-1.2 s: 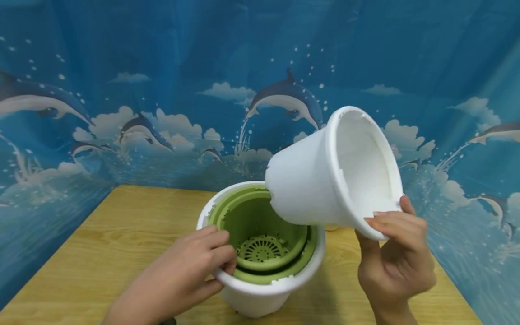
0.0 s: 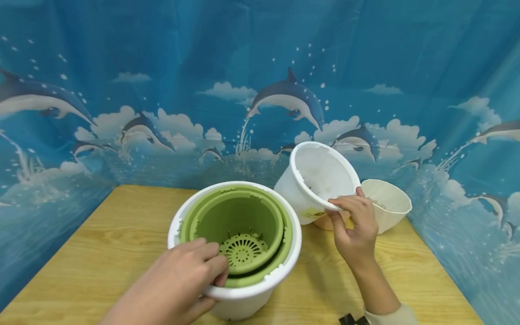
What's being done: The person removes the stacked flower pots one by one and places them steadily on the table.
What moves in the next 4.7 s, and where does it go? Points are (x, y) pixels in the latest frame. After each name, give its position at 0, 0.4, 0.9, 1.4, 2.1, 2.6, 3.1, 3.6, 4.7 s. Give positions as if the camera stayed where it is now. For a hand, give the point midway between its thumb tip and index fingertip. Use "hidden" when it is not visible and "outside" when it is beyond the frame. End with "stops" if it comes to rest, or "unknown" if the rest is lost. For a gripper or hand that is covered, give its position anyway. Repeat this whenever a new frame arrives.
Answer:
small white flower pot: (317, 183) (304, 190) (298, 199) (296, 200) (290, 193) (292, 185) stops
small green flower pot: (239, 233) (239, 234) (239, 234) (239, 234) (239, 234) (242, 229) (246, 223) (248, 223) (269, 227)
large green flower pot: (236, 253) (236, 254) (237, 254) (236, 254) (237, 254) (240, 248) (244, 241) (245, 241) (259, 254)
large white flower pot: (237, 288) (237, 290) (238, 290) (237, 290) (237, 290) (240, 282) (244, 274) (244, 274) (258, 280)
left hand: (219, 295) (217, 295) (218, 296) (218, 297) (215, 294) (219, 281) (221, 268) (224, 268) (230, 265)
right hand: (329, 206) (316, 211) (306, 218) (301, 223) (292, 222) (294, 220) (301, 220) (275, 247) (276, 263)

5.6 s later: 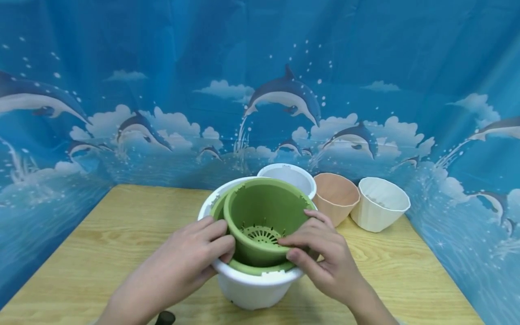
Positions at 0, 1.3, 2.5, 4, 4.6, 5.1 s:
small green flower pot: (270, 223) (279, 210) (298, 201) (329, 192) (338, 191) (346, 192)
large green flower pot: (254, 268) (255, 268) (251, 251) (256, 235) (259, 232) (261, 230)
right hand: (283, 251) (310, 243) (346, 229) (384, 223) (393, 220) (403, 219)

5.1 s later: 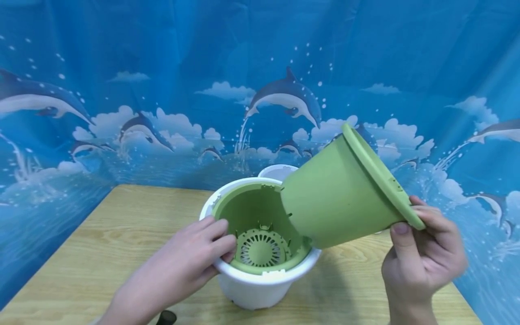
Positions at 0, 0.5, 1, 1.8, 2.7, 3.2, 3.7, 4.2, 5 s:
small green flower pot: (346, 192) (350, 194) (354, 195) (358, 193) (367, 192) (371, 195) (371, 200) (370, 206) (367, 211)
right hand: (402, 219) (403, 218) (404, 214) (399, 201) (393, 193) (390, 194) (382, 196) (375, 196) (368, 196)

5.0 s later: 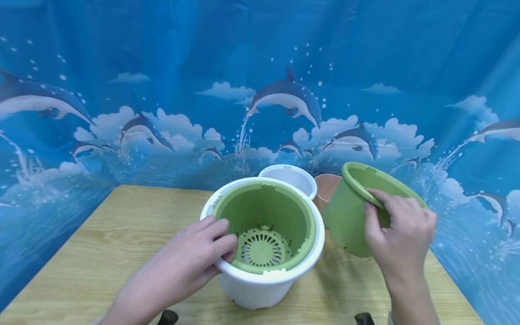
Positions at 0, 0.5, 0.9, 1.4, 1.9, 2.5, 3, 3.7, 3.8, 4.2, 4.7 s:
small green flower pot: (367, 210) (366, 214) (366, 219) (366, 223) (368, 227) (368, 235) (368, 238) (366, 246) stops
right hand: (368, 195) (365, 195) (363, 198) (361, 201) (359, 207) (355, 212) (355, 213) (353, 216) (353, 216) (349, 220) (343, 227)

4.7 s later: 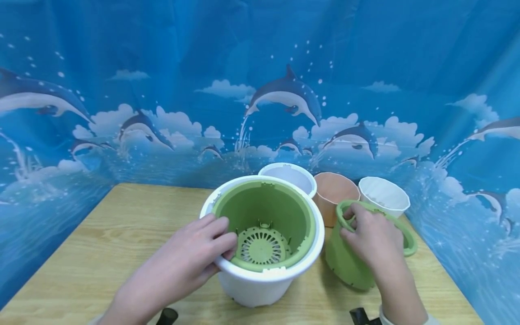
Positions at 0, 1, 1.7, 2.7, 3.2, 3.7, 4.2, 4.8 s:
small green flower pot: (366, 246) (369, 239) (371, 239) (375, 236) stops
left hand: (229, 262) (229, 262) (228, 261) (229, 262) (229, 261) (228, 262) (227, 262) (229, 274)
right hand: (343, 225) (344, 232) (346, 234) (299, 235) (284, 258) (284, 261) stops

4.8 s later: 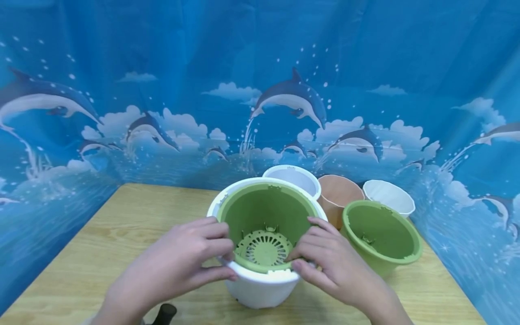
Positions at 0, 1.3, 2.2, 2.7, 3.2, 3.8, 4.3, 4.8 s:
large green flower pot: (268, 228) (269, 228) (269, 226) (273, 225) (275, 224) (276, 223) (279, 219) (282, 217)
right hand: (289, 264) (289, 260) (293, 256) (291, 258) (296, 253) (297, 248) (302, 247) (306, 248)

